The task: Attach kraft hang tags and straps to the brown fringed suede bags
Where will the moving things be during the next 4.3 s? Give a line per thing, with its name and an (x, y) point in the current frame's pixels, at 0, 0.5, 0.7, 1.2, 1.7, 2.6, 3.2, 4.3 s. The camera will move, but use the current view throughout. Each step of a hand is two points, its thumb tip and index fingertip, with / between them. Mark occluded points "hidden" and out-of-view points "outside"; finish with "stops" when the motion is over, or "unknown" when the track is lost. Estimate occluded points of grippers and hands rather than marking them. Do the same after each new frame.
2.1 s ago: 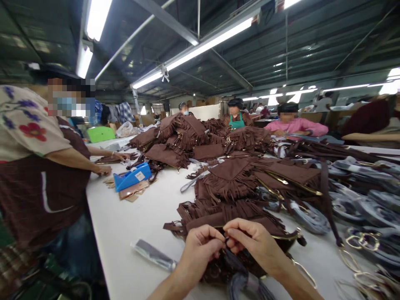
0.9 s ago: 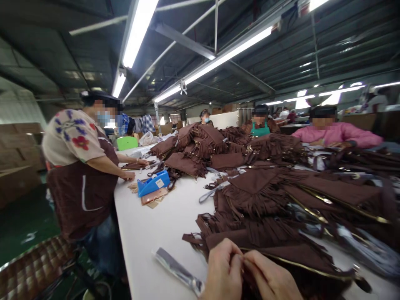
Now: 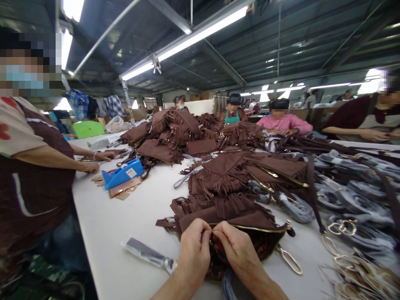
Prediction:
brown fringed suede bag: (228, 229) (228, 228) (228, 228) (225, 230) (226, 236) (221, 233) (220, 245) (217, 256)
coiled strap in plastic wrap: (230, 287) (230, 287) (230, 287) (230, 287) outside hidden hidden hidden
left hand: (206, 231)/(210, 240) (207, 232)/(212, 241) (207, 233)/(212, 242) (211, 235)/(217, 243) (211, 239)/(218, 249) (203, 254)/(209, 267) outside/(312, 283) (178, 261)/(178, 250)
right hand: (216, 230)/(216, 244) (217, 231)/(217, 244) (217, 232)/(218, 246) (221, 235)/(214, 234) outside (312, 263)/(292, 257) (295, 269)/(309, 279) outside

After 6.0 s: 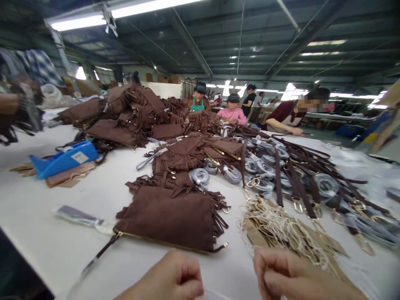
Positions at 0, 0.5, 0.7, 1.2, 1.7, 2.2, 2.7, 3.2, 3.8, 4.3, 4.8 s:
brown fringed suede bag: (170, 217) (170, 217) (170, 217) (170, 210) (167, 207) (169, 207) (169, 208) (168, 208) (169, 209) (168, 205) (171, 207)
kraft hang tag with string: hidden hidden hidden (136, 258) (130, 257) (133, 247) (135, 247) (132, 247) (130, 252) (130, 255) (126, 248)
left hand: (197, 290)/(196, 298) outside (146, 281)/(142, 293) (105, 235)/(115, 232) (98, 242)/(106, 241) (101, 234)/(107, 237) (99, 234)/(107, 233) (98, 237)/(104, 233) (101, 239)/(106, 230) (103, 248)/(117, 242) (92, 230)/(98, 229)

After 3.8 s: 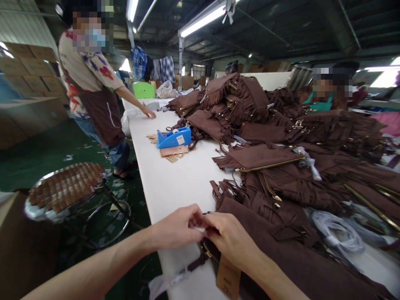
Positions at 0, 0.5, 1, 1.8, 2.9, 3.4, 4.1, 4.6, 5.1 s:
brown fringed suede bag: (288, 258) (279, 245) (284, 253) stops
kraft hang tag with string: (229, 277) (222, 279) (223, 269) (229, 247) (233, 247) (232, 247) (232, 247) (239, 239) (233, 218)
left hand: (200, 233)/(203, 224) (198, 241)/(208, 243) (192, 215)/(197, 219) (209, 228)/(207, 232) (213, 225)/(208, 229) (208, 226)/(205, 231) (209, 221)/(205, 227) (209, 215)/(206, 221) (203, 216)/(203, 219)
right hand: (207, 231)/(206, 240) (212, 238)/(211, 253) (215, 240)/(209, 233) (212, 214)/(216, 229) (213, 214)/(218, 230) (213, 215)/(217, 229) (214, 216)/(217, 229) (218, 218)/(221, 217) (226, 216)/(219, 210)

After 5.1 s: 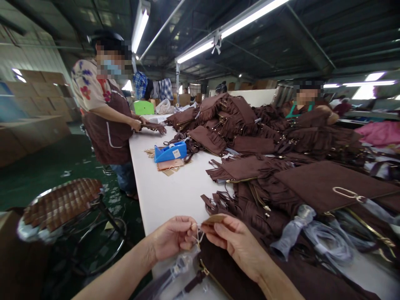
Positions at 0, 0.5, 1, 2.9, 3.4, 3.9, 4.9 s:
kraft hang tag with string: (214, 223) (206, 238) (205, 242) hidden hidden (141, 193) (141, 193)
brown fringed suede bag: (325, 185) (325, 185) (325, 185) (366, 180) outside hidden hidden
left hand: (193, 227)/(194, 229) (200, 234)/(207, 227) (206, 233)/(210, 236) (334, 204)/(342, 197) (332, 131)/(309, 136) (299, 250)/(267, 242) (286, 230)/(330, 220)
right hand: (213, 225)/(209, 221) (207, 239)/(209, 249) (208, 238)/(208, 245) unknown

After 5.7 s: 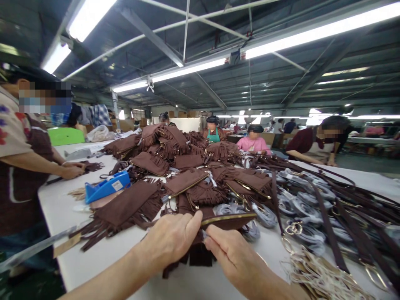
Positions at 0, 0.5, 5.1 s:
brown fringed suede bag: (206, 233) (193, 239) (216, 235)
left hand: (192, 230)/(204, 214) (173, 238)/(166, 241) outside
right hand: (204, 236)/(211, 254) (217, 240)/(224, 260) outside

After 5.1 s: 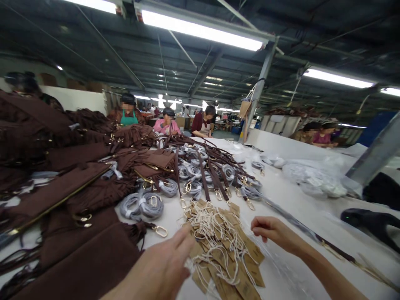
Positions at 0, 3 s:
coiled strap in plastic wrap: (151, 205) (137, 208)
left hand: (190, 268)/(206, 238) (120, 208)/(125, 212)
right hand: (254, 231)/(256, 235) (185, 218)/(189, 226)

